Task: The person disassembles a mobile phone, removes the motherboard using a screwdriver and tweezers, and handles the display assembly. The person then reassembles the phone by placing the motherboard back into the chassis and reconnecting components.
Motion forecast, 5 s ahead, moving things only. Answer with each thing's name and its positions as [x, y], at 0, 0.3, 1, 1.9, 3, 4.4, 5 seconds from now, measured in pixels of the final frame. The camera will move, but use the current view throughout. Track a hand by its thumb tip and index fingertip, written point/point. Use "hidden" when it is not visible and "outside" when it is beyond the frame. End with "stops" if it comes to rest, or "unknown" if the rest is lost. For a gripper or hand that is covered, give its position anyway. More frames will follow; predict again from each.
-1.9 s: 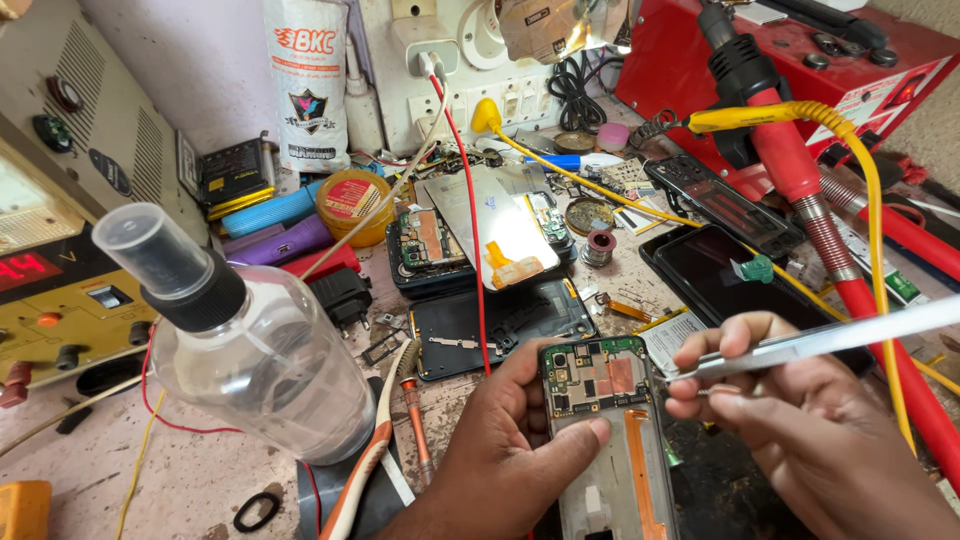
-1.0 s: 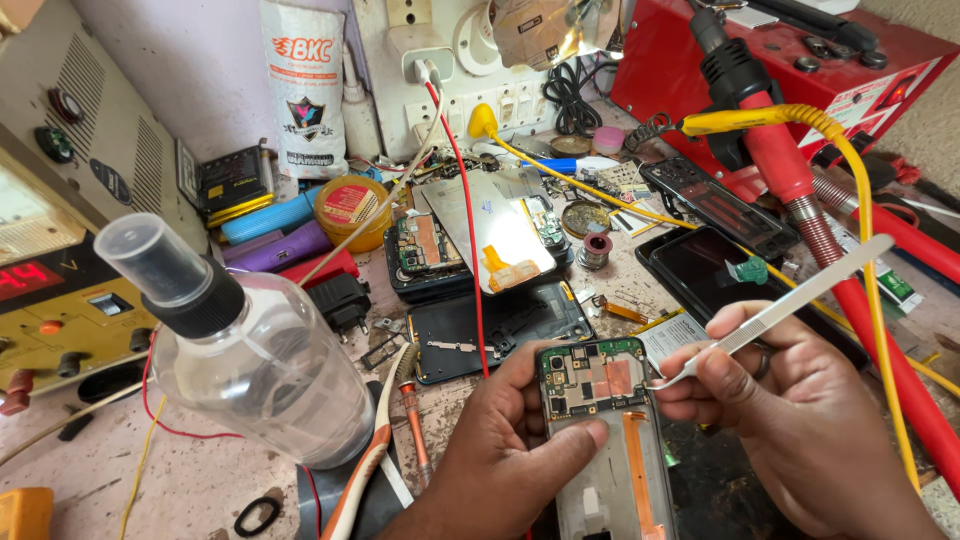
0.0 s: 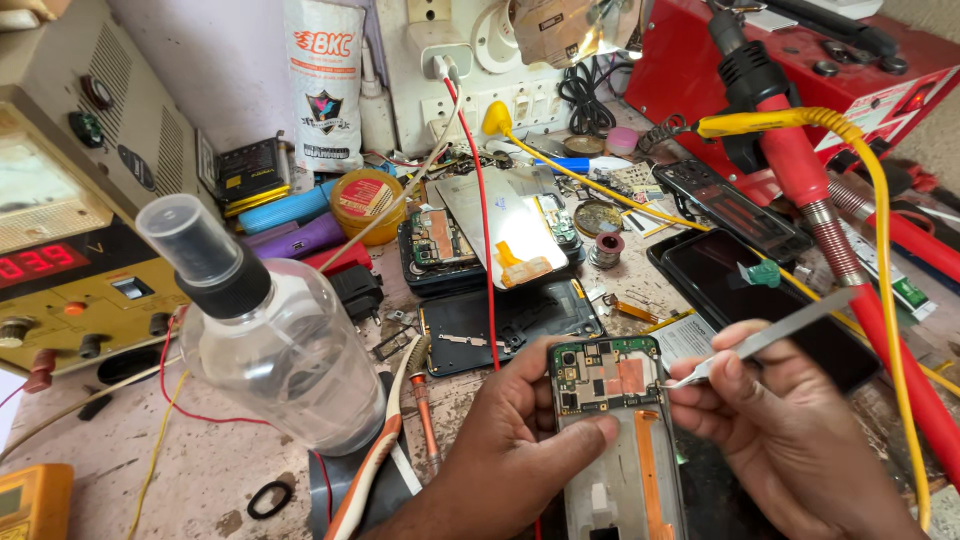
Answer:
phone chassis with orange flex cable: [619, 462] [620, 461] [618, 455] [626, 451] [647, 462] [642, 480] [594, 426]
green phone motherboard: [605, 376] [605, 376] [603, 371] [604, 371] [619, 381] [647, 375] [776, 351]
metal tweezers: [765, 337] [780, 351] [812, 390] [825, 373] [779, 343] [770, 311] [920, 399]
left hand: [611, 430]/[611, 359] [610, 427]/[611, 362] [606, 421]/[601, 353] [610, 424]/[600, 347] [629, 431]/[611, 342] [634, 450]/[607, 351] [552, 371]/[526, 319]
right hand: [731, 365]/[714, 355] [738, 375]/[727, 358] [806, 443]/[794, 424] [726, 386]/[756, 367] [744, 356]/[724, 355] [709, 382]/[700, 348] [822, 386]/[836, 378]

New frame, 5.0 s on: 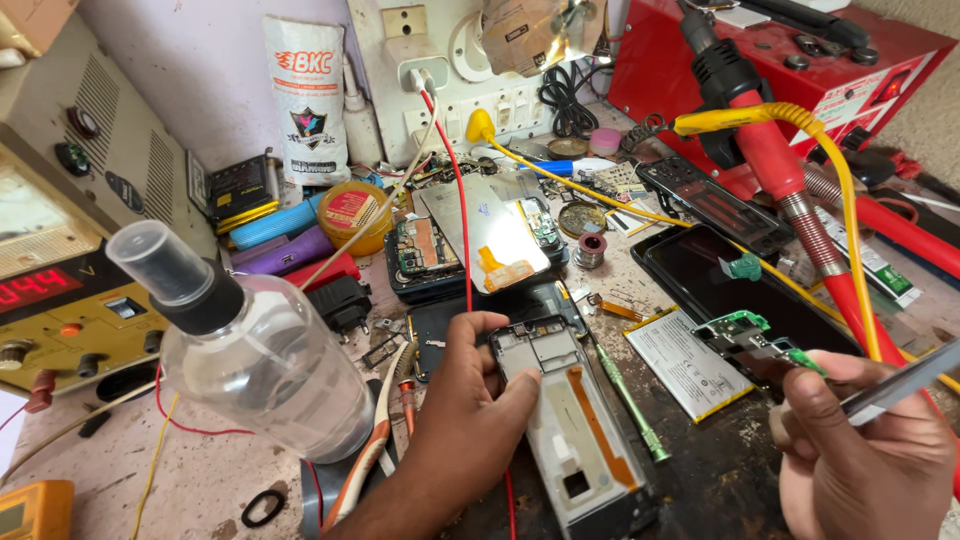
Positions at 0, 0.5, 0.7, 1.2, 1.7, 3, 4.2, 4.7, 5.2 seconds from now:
phone chassis with orange flex cable: [570, 424] [551, 459] [490, 374] stops
green phone motherboard: [754, 347] [659, 419] [631, 460] [561, 386] [538, 364] [609, 429] [629, 424] [627, 421] [626, 405]
metal tweezers: [893, 390] [760, 513] outside [659, 440] [677, 501] [685, 337] stops
green screwdriver: [630, 402] [630, 402] [630, 402] [619, 379] [609, 350] stops
left hand: [535, 373]/[510, 322] [546, 374]/[516, 325] [591, 398]/[608, 388] [561, 385]/[561, 345] [525, 353]/[517, 343] [611, 433]/[616, 386] [571, 414]/[605, 367] [570, 407]/[602, 365] [563, 394]/[590, 361]
right hand: [799, 380]/[812, 371] [709, 456]/[732, 437] [702, 515]/[696, 484] [655, 440]/[667, 423] [624, 501]/[643, 459] [676, 415]/[651, 396] [694, 420]/[675, 385] [696, 420]/[668, 379] [669, 449]/[654, 372]

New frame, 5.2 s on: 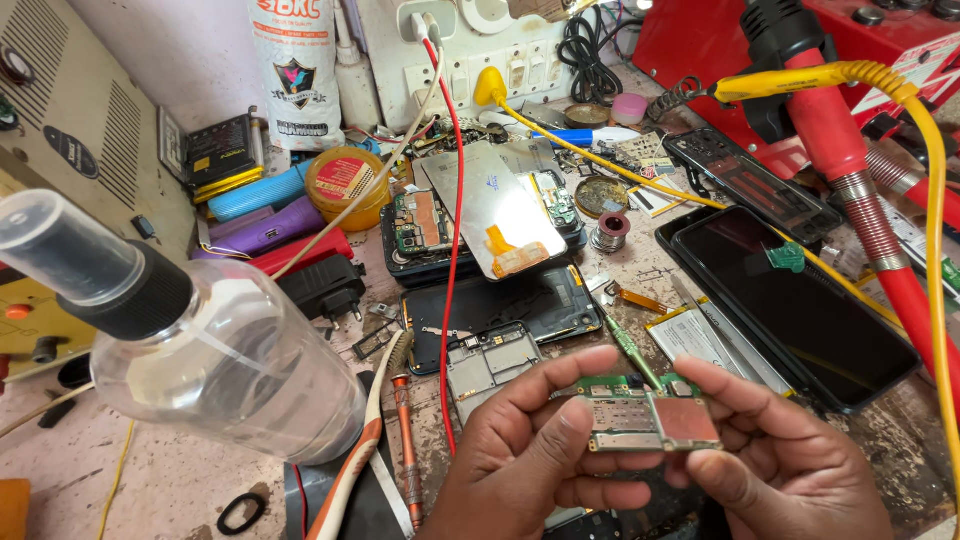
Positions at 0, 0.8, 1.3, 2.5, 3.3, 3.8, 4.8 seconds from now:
green phone motherboard: [650, 414] [683, 421] [624, 407] [636, 404] [632, 415] [632, 413] [631, 407]
left hand: [580, 406]/[611, 363] [641, 447]/[637, 462] [594, 413]/[586, 390] [568, 397]/[612, 380] [613, 434]/[598, 389] [612, 431]/[607, 395] [563, 391]/[599, 363]
right hand: [696, 463]/[680, 372] [718, 439]/[708, 365] [674, 480]/[682, 379] [711, 430]/[694, 375] [705, 441]/[698, 382] [707, 437]/[697, 381] [691, 462]/[683, 365]

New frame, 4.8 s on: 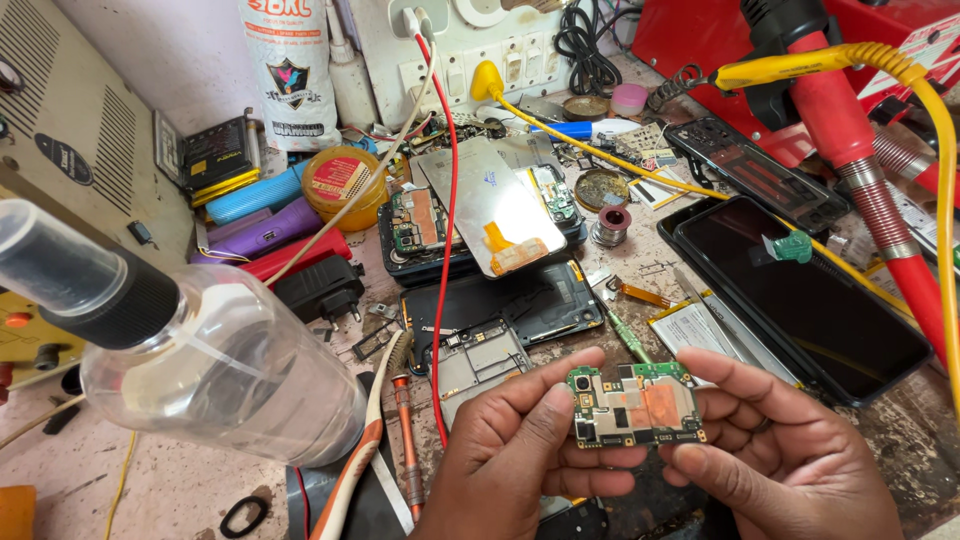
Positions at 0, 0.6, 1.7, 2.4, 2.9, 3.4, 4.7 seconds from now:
phone chassis with orange flex cable: [486, 384] [486, 384] [486, 384] [486, 384] [486, 384] [509, 506] [548, 407]
green phone motherboard: [634, 405] [637, 405] [646, 408] [647, 411] [676, 386] [633, 374] [651, 426]
green screwdriver: [630, 339] [630, 339] [630, 339] [630, 339] [630, 339] [630, 339] [666, 382]
left hand: [564, 390]/[600, 361] [568, 393]/[607, 364] [570, 398]/[609, 371] [576, 404]/[590, 355] [557, 405]/[549, 394] [529, 478]/[489, 467] [581, 427]/[588, 394]
right hand: [696, 460]/[686, 362] [696, 456]/[690, 360] [715, 438]/[688, 371] [725, 449]/[691, 373] [734, 424]/[741, 347] [648, 434]/[671, 354] [691, 424]/[702, 397]

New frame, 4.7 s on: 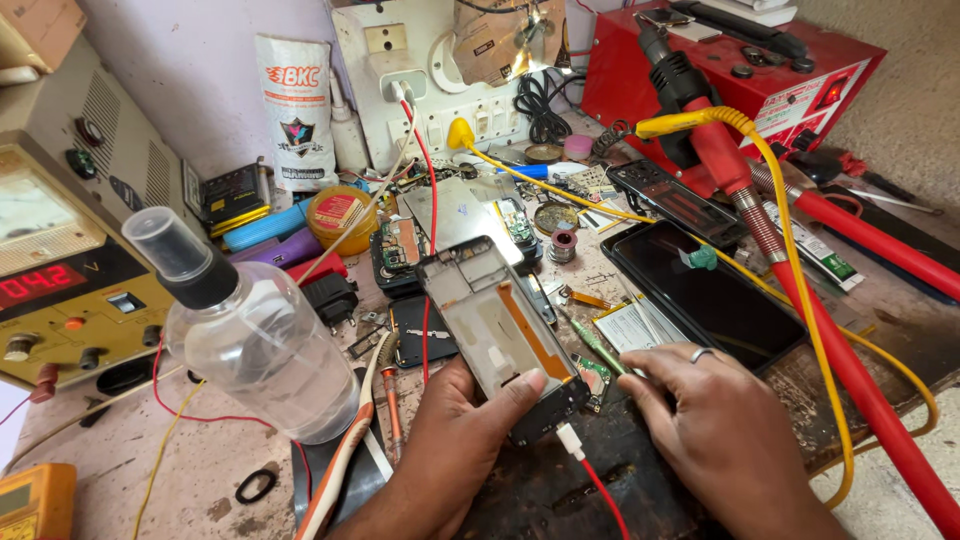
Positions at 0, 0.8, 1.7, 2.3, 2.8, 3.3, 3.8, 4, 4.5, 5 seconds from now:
phone chassis with orange flex cable: [499, 336] [472, 323] [473, 324] [451, 326] [460, 330] [562, 406] [531, 433] [533, 428] [503, 414] [520, 423]
green screwdriver: [603, 351] [633, 397] [647, 372] [590, 487] [614, 502] [702, 368] [671, 394] [671, 389] [615, 306] [627, 383]
red charging cable: [434, 240] [441, 210] [437, 205] [434, 205] [429, 204] [426, 256] stops
left hand: [535, 378]/[543, 360] [495, 346]/[499, 324] [496, 353]/[508, 326] [480, 361]/[494, 341] [486, 365]/[500, 345] [563, 469]/[580, 386] [548, 417]/[550, 373] [547, 417]/[553, 378] [519, 388]/[523, 373] [537, 410]/[545, 375]
right hand: [620, 378]/[628, 359] [635, 384]/[669, 349] [626, 403]/[643, 347] [543, 439]/[564, 419] [544, 445]/[560, 427] [628, 382]/[618, 357] [603, 420]/[593, 382] [602, 416]/[595, 381] [644, 362]/[629, 309] [580, 416]/[575, 381]

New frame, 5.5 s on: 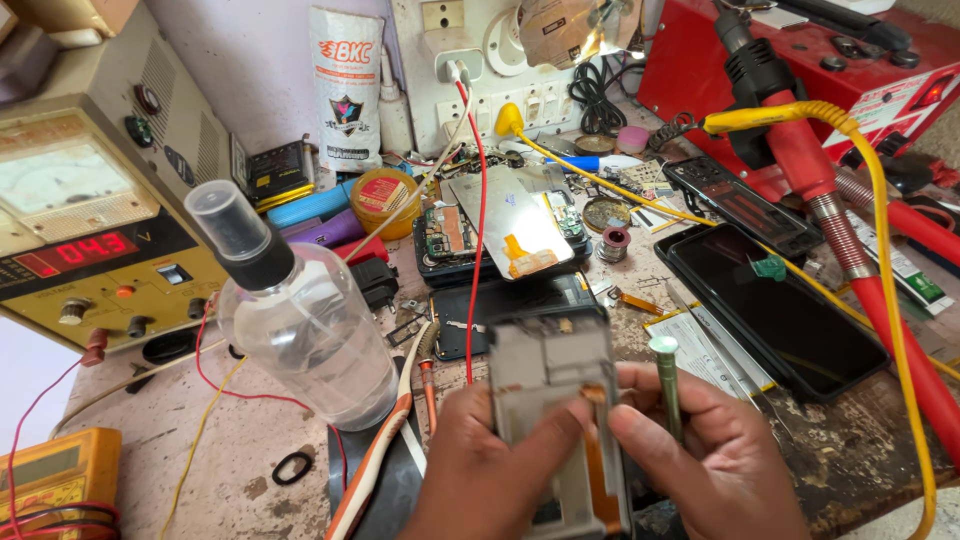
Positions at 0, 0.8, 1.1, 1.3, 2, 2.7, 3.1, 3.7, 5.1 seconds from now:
phone chassis with orange flex cable: [557, 428] [492, 322] [493, 328] [505, 338] [492, 302] [580, 350] [596, 343] [596, 358] [583, 429]
green screwdriver: [669, 390] [640, 460] [627, 484] [643, 503] [649, 429] [653, 369] hidden hidden hidden
red charging cable: [478, 255] [478, 192] [477, 190] [477, 193] [474, 248] stops
left hand: [576, 406]/[573, 376] [546, 383]/[554, 366] [547, 386]/[552, 368] [554, 393]/[559, 373] [534, 370]/[525, 322] [585, 411]/[570, 337] [585, 407]/[575, 346] [574, 399]/[528, 311] [572, 417]/[577, 364]
right hand: [634, 430]/[618, 390] [595, 454]/[623, 410] [587, 455]/[611, 434] [586, 447]/[614, 436] [586, 500]/[561, 478] [666, 348]/[669, 322] [627, 412]/[627, 358] [638, 451]/[642, 382] [621, 394]/[632, 371]

